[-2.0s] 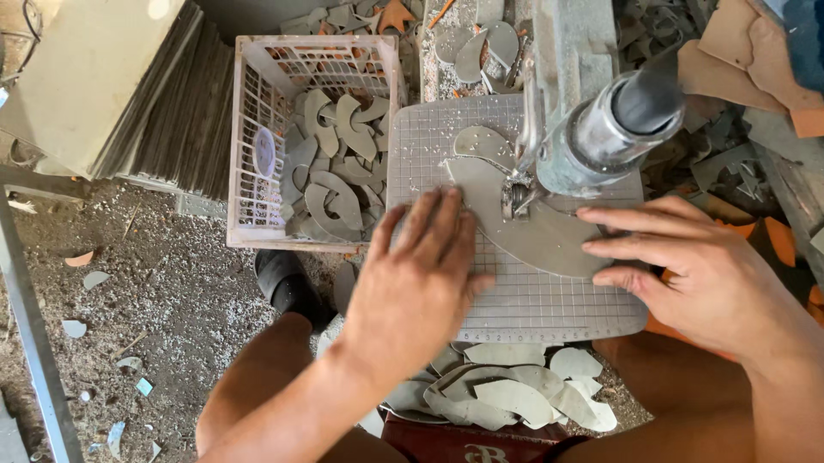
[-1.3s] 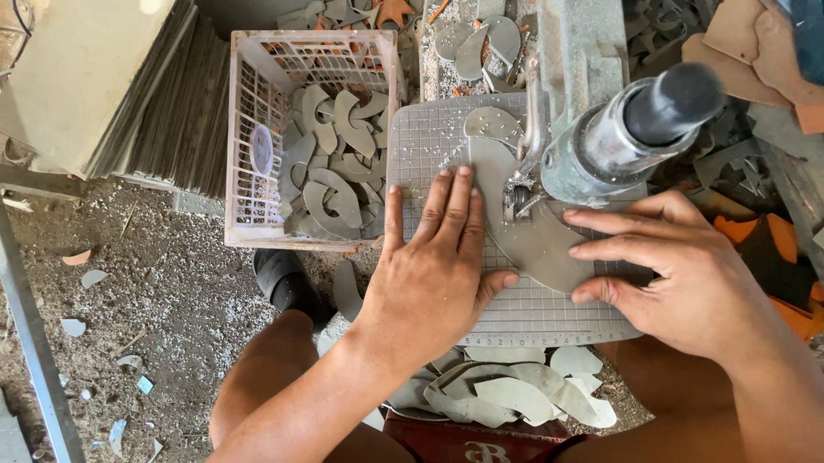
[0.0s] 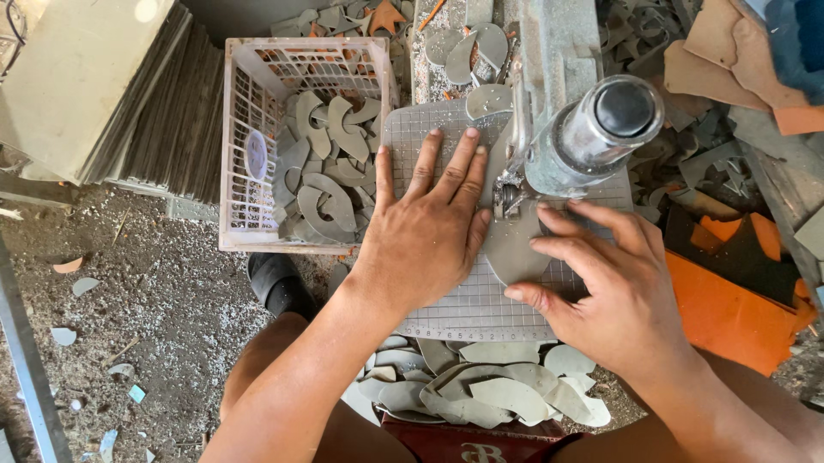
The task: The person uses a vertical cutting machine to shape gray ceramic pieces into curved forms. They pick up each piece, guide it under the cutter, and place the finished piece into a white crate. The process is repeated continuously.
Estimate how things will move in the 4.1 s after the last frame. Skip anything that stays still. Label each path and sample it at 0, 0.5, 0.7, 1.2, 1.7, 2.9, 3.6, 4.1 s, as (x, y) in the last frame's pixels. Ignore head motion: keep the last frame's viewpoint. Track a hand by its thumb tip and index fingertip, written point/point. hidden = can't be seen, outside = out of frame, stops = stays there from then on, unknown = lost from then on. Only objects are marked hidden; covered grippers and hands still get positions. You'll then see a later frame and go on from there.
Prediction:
gray curved ceramic piece: (514, 225) (507, 222) (507, 224) (512, 228) (495, 208) (489, 186) (491, 172) (495, 143)
left hand: (484, 213)/(478, 147) (484, 194)/(498, 133) (486, 191)/(499, 132) (489, 200)/(477, 157) (514, 270)/(485, 247) (483, 234)/(478, 210) (483, 214)/(480, 186) (469, 178)/(477, 160)
right hand: (511, 294)/(540, 245) (492, 286)/(533, 234) (489, 285)/(532, 235) (497, 285)/(542, 228) (542, 261)/(537, 206) (529, 254)/(541, 202) (532, 249)/(541, 199) (532, 239)/(541, 192)

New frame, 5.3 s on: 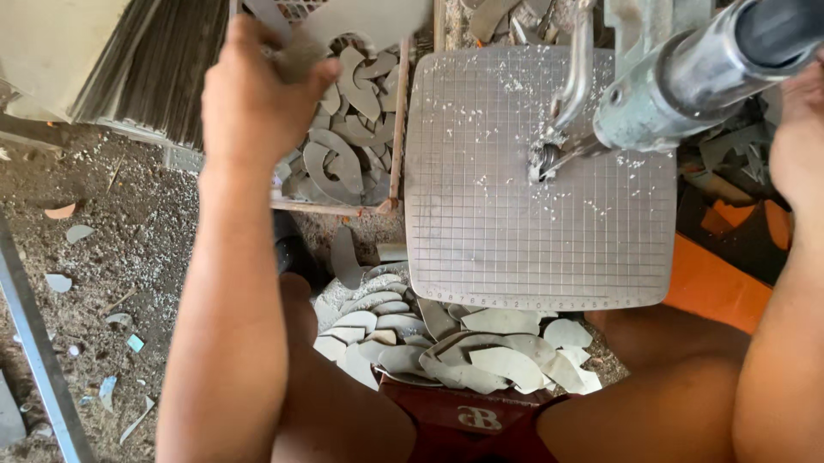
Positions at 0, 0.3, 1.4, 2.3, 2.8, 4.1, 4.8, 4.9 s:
gray curved ceramic piece: (360, 19) (304, 137) stops
gray curved ceramic piece: hidden hidden hidden (509, 209) (512, 195) (541, 190) (551, 185) (553, 185)
left hand: (332, 71)/(277, 44) (206, 136)/(193, 158) (301, 175)/(287, 163) (468, 242)/(471, 194) (469, 214)/(471, 160) (500, 227)/(486, 173) (522, 220)/(492, 186) (522, 220)/(495, 186)
right hand: (774, 90)/(773, 85) (546, 227)/(548, 221) (484, 380)/(457, 365) (578, 270)/(574, 248) (563, 261)/(567, 236) (603, 206)/(618, 191) (605, 170)/(621, 134) (608, 160)/(615, 133)

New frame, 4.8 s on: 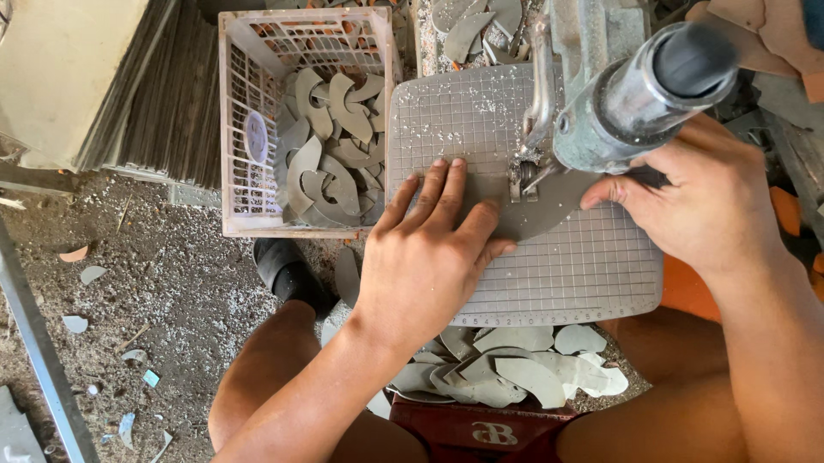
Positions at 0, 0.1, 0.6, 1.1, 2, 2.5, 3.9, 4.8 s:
gray curved ceramic piece: (534, 208) (536, 209) (543, 202) (506, 217) (507, 212) (515, 201) (509, 164) (501, 149)
left hand: (509, 245)/(477, 214) (509, 245)/(480, 214) (536, 237)/(507, 206) (465, 276)/(456, 223) (494, 277)/(468, 243) (526, 277)/(494, 252) (483, 234)/(485, 184) (472, 230)/(481, 186)
right hand: (588, 189)/(598, 154) (589, 180)/(592, 154) (604, 121)/(618, 94) (559, 243)/(573, 207) (553, 208)/(561, 180) (564, 196)/(566, 173) (516, 254)/(560, 242) (532, 237)/(571, 226)

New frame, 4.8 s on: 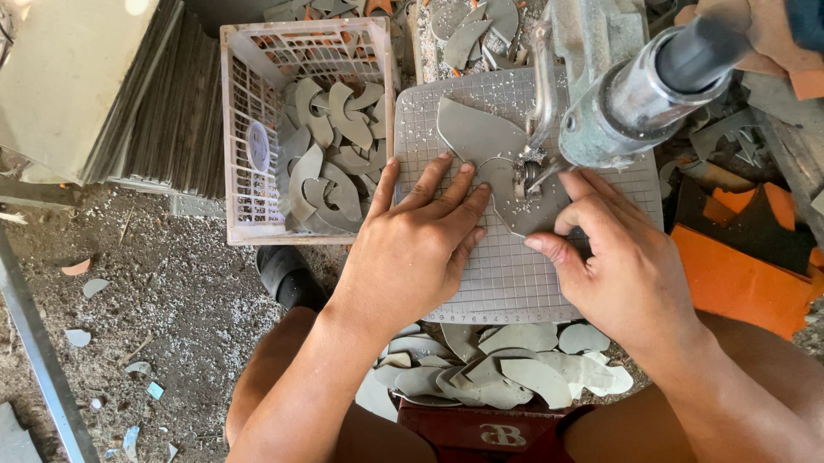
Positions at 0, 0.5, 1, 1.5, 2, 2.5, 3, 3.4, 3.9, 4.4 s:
gray curved ceramic piece: (500, 154) (494, 146) (489, 141) (481, 137) (477, 135) (475, 133) (476, 129) (462, 71) (405, 66) (386, 99)
left hand: (472, 234)/(481, 191) (464, 235)/(478, 197) (461, 239)/(479, 200) (460, 240)/(473, 199) (463, 242)/(473, 197) (458, 243)/(471, 198) (455, 238)/(468, 192) (457, 222)/(463, 181) (443, 103)/(431, 82) (233, 50)/(251, 71)
right hand: (532, 239)/(570, 227) (539, 233)/(578, 216) (545, 221)/(581, 206) (549, 206)/(578, 196) (551, 195)/(581, 182) (550, 188)/(578, 165) (554, 181)/(572, 165) (577, 140)/(577, 121) (585, 125)/(608, 103) (523, 227)/(524, 202)

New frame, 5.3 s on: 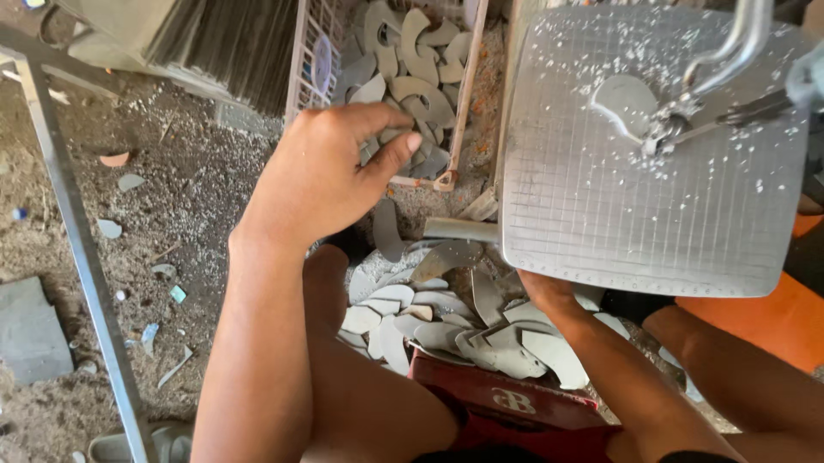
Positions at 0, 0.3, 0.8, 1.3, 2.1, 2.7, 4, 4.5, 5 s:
gray curved ceramic piece: hidden hidden (763, 202) (716, 182) (701, 172) (693, 174) (689, 170) (700, 168) (692, 162)
left hand: (409, 141)/(403, 126) (420, 141)/(414, 118) (588, 185)/(580, 168) (653, 256)/(652, 214) (642, 213)/(648, 188) (631, 210)/(639, 189) (618, 156)/(605, 115) (624, 129)/(604, 84) (625, 103)/(611, 63)
right hand: (520, 254)/(518, 234) (596, 326)/(579, 309) (693, 268)/(681, 242) (747, 220)/(754, 159) (767, 179)/(766, 143) (770, 188)/(756, 156) (724, 222)/(754, 177) (713, 218)/(757, 179) (699, 222)/(751, 184)

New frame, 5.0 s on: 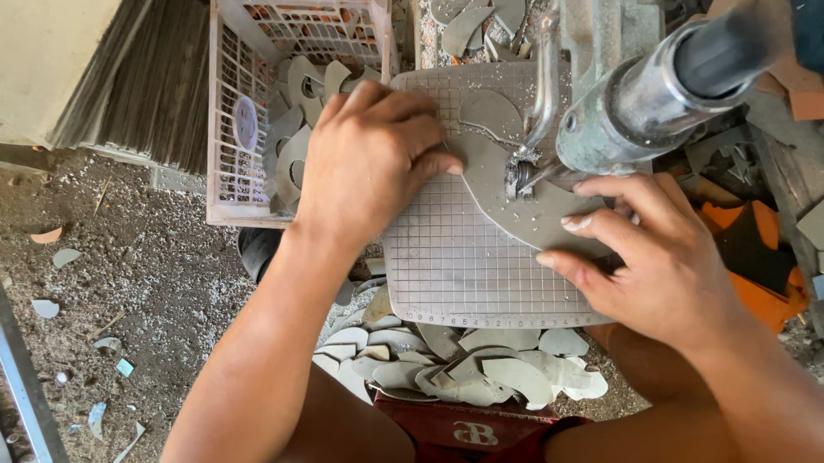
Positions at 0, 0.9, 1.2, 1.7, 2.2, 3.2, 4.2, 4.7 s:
gray curved ceramic piece: (523, 210) (521, 211) (523, 209) (525, 206) (524, 207) (511, 202) (503, 191) (497, 181)
left hand: (455, 165)/(437, 132) (508, 260)/(472, 191) (508, 248)/(473, 179) (496, 226)/(478, 154) (490, 208)/(488, 136) (524, 260)/(480, 250) (501, 238)/(471, 206) (489, 224)/(472, 188)
right hand: (545, 259)/(576, 222) (567, 280)/(567, 236) (550, 287)/(556, 252) (523, 280)/(537, 246) (503, 275)/(527, 241) (548, 253)/(563, 180) (533, 235)/(565, 184) (524, 231)/(565, 179)

